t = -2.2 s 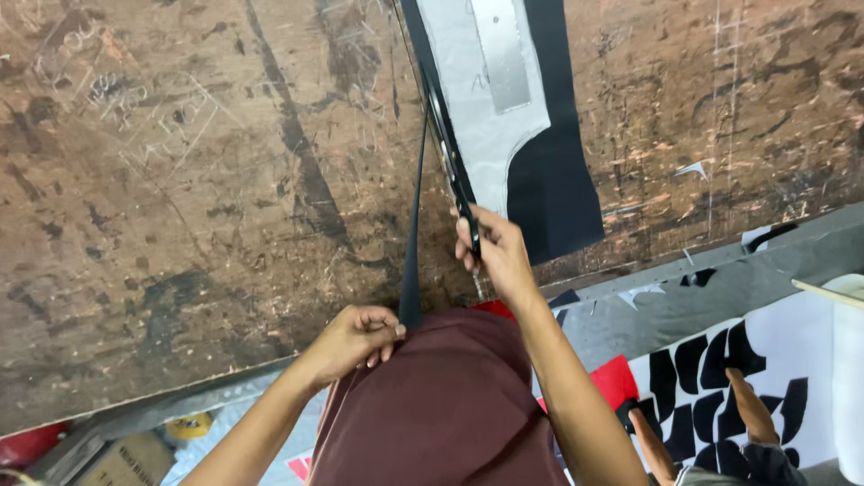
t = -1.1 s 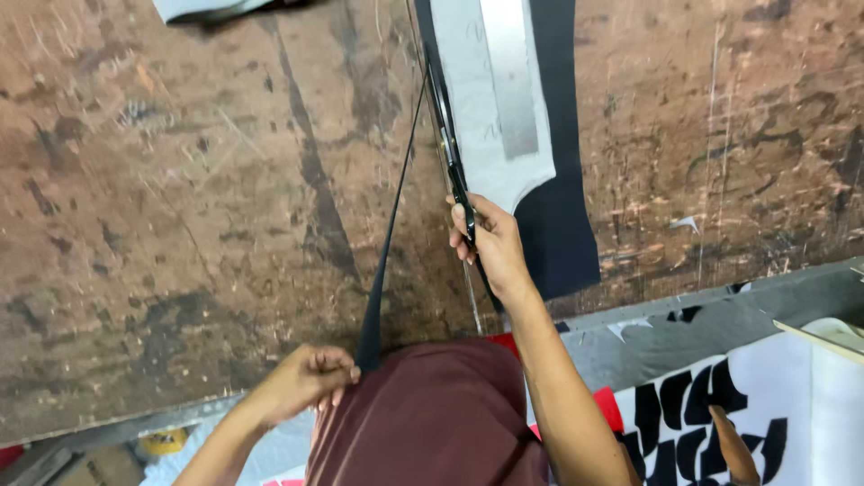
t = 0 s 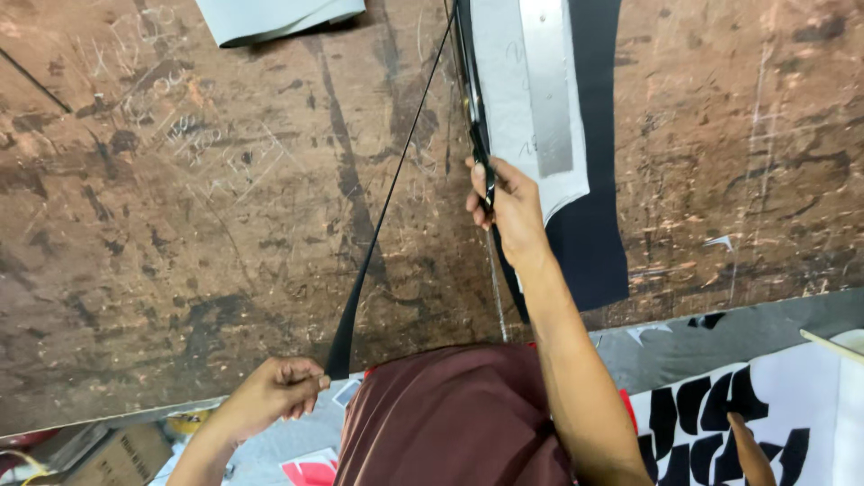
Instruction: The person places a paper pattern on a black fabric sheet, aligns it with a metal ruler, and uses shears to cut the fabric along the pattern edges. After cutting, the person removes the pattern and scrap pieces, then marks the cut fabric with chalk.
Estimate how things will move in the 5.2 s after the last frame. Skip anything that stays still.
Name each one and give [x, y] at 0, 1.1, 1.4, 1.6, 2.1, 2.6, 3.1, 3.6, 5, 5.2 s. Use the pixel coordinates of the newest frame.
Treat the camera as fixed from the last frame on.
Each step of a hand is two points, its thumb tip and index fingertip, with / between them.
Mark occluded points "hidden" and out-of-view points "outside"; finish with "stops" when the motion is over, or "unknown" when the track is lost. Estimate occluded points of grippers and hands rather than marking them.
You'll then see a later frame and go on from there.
black tailor's shears: [475, 124] [460, 55] [459, 45] [465, 60] [572, 314] [532, 407] [522, 379] [510, 386] [491, 377] [492, 372]
long thin black fabric strip: [378, 229] [359, 186] [349, 173] [323, 144] [248, 116] [248, 116] hidden hidden hidden hidden
left hand: [324, 383]/[323, 394] [284, 382]/[286, 389] [268, 369]/[275, 371] [227, 335]/[238, 333] [331, 243]/[332, 217] [494, 299]/[523, 282] stops
right hand: [475, 165]/[465, 163] [454, 99]/[440, 105] [450, 89]/[440, 94] [461, 107]/[451, 111] [577, 371]/[563, 352] [539, 455]/[522, 436] [519, 430]/[508, 406] [504, 431]/[495, 407] [477, 420]/[472, 395] [476, 416]/[472, 393]

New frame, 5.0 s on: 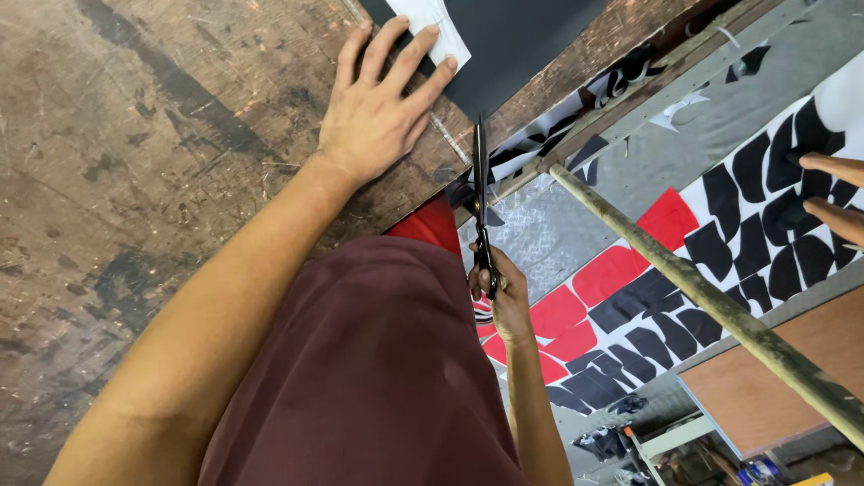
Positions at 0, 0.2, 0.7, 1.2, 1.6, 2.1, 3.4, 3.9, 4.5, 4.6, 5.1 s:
black tailor's shears: [481, 216] [480, 210] [480, 208] [480, 207] [479, 200] [478, 195] [503, 162] [518, 147] [520, 129] [516, 128] [514, 118]
left hand: [424, 106]/[446, 67] [423, 110]/[447, 66] [424, 108]/[446, 67] [422, 110]/[446, 67] [424, 112]/[446, 67] [424, 113]/[448, 65] [429, 114]/[450, 68] [432, 116]/[453, 69] [433, 120]/[455, 70] stops
right hand: [479, 268]/[470, 246] [477, 264]/[469, 245] [474, 263]/[468, 242] [473, 261]/[467, 240] [472, 256]/[467, 235] [473, 249]/[467, 231] [512, 222]/[503, 205] [533, 208]/[523, 189] [536, 192]/[525, 174] [534, 191]/[523, 173] [529, 183]/[519, 167]

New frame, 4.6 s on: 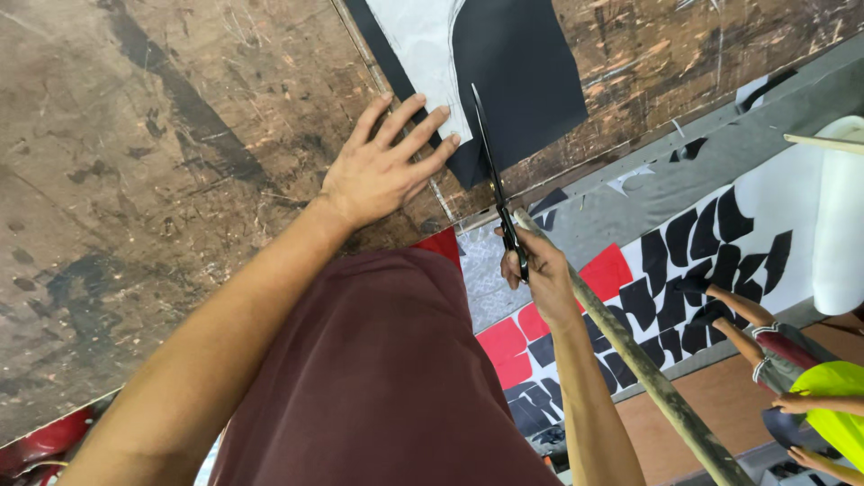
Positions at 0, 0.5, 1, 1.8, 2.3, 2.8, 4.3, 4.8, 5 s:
black tailor's shears: [498, 193] [498, 186] [490, 172] [467, 171] [454, 153] [444, 117] [568, 216] [522, 214] [489, 233]
curved black fabric offcut: [527, 78] [527, 78] [527, 78] [527, 78] [527, 78] [527, 78] [542, 122] [538, 112] [538, 112]
right hand: [506, 252]/[498, 232] [504, 245]/[496, 227] [493, 238]/[484, 222] [451, 229]/[445, 215] [431, 212]/[427, 197] [415, 177]/[404, 163] [587, 201]/[567, 196] [519, 262]/[508, 244] [496, 282]/[486, 264]

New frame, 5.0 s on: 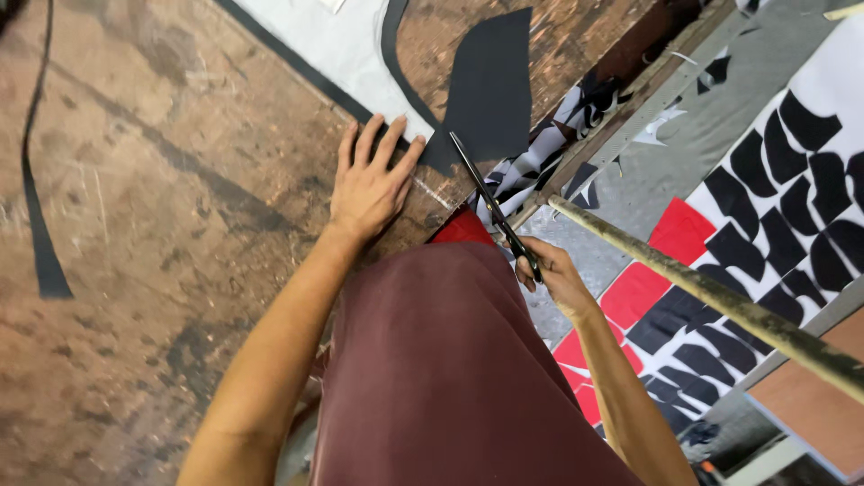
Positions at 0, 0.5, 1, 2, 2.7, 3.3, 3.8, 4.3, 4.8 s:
black tailor's shears: [497, 216] [520, 166] [488, 232] [481, 225] [480, 204] [482, 194] [592, 200] [580, 203] [587, 227]
curved black fabric offcut: [489, 92] [517, 75] [505, 86] [505, 86] [505, 86] [505, 86] [505, 86] [505, 86] outside
left hand: [412, 174]/[422, 138] [411, 176]/[421, 139] [413, 174]/[422, 139] [417, 173]/[425, 136] [420, 172]/[426, 137] [419, 173]/[425, 137] [418, 170]/[423, 132] [473, 160]/[492, 115] [602, 81]/[608, 5]
right hand: [518, 258]/[507, 245] [524, 220]/[517, 211] [501, 280]/[491, 266] [486, 275]/[481, 259] [484, 257]/[478, 243] [488, 247]/[483, 231] [585, 233]/[567, 224] [570, 242]/[558, 230] [574, 262]/[563, 252]

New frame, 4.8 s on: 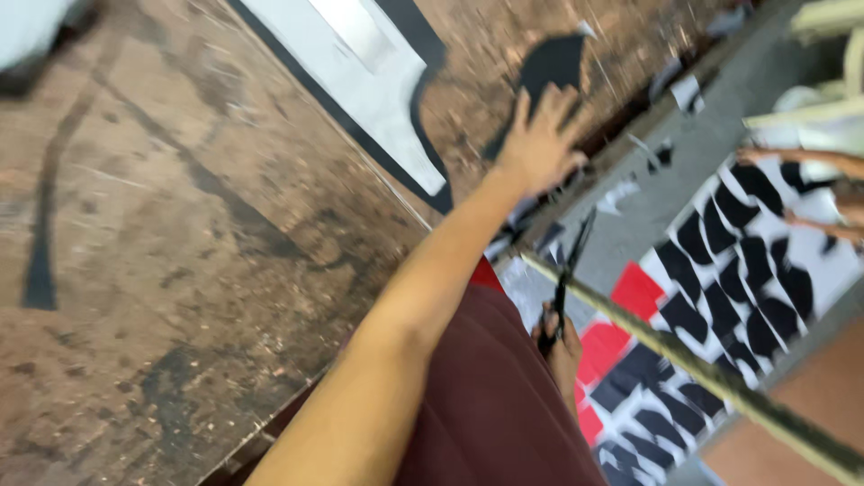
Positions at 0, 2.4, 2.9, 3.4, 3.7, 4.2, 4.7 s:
black tailor's shears: [564, 281] [498, 63] [498, 63] [498, 63] [498, 63] [498, 63] [502, 94]
curved black fabric offcut: [547, 78] [556, 119] stops
right hand: [554, 311]/[544, 301] [402, 155]/[402, 107] [426, 191]/[418, 156] [453, 239]/[443, 210] [462, 247]/[450, 220] [497, 112]/[516, 63] [495, 95]/[513, 89]

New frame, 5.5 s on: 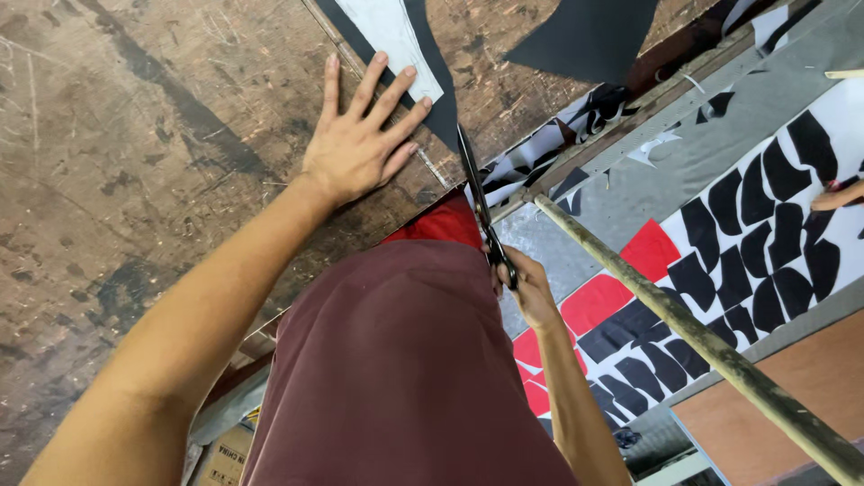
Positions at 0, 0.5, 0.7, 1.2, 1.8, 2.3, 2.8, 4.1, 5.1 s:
black tailor's shears: [483, 213] [478, 199] [477, 196] [483, 184] [484, 170] [483, 156] [482, 142] [480, 143] outside
left hand: [416, 150]/[428, 102] [417, 147]/[427, 101] [418, 145]/[429, 99] [418, 146]/[431, 99] [419, 147]/[431, 102] [420, 147]/[432, 101] [420, 148]/[432, 101] [421, 147]/[434, 99] outside
right hand: [498, 266]/[486, 252] [485, 252]/[478, 233] [486, 253]/[478, 235] [492, 242]/[485, 224] [495, 231]/[489, 213] [495, 218]/[488, 200] [495, 204]/[488, 186] [493, 204]/[487, 185] outside

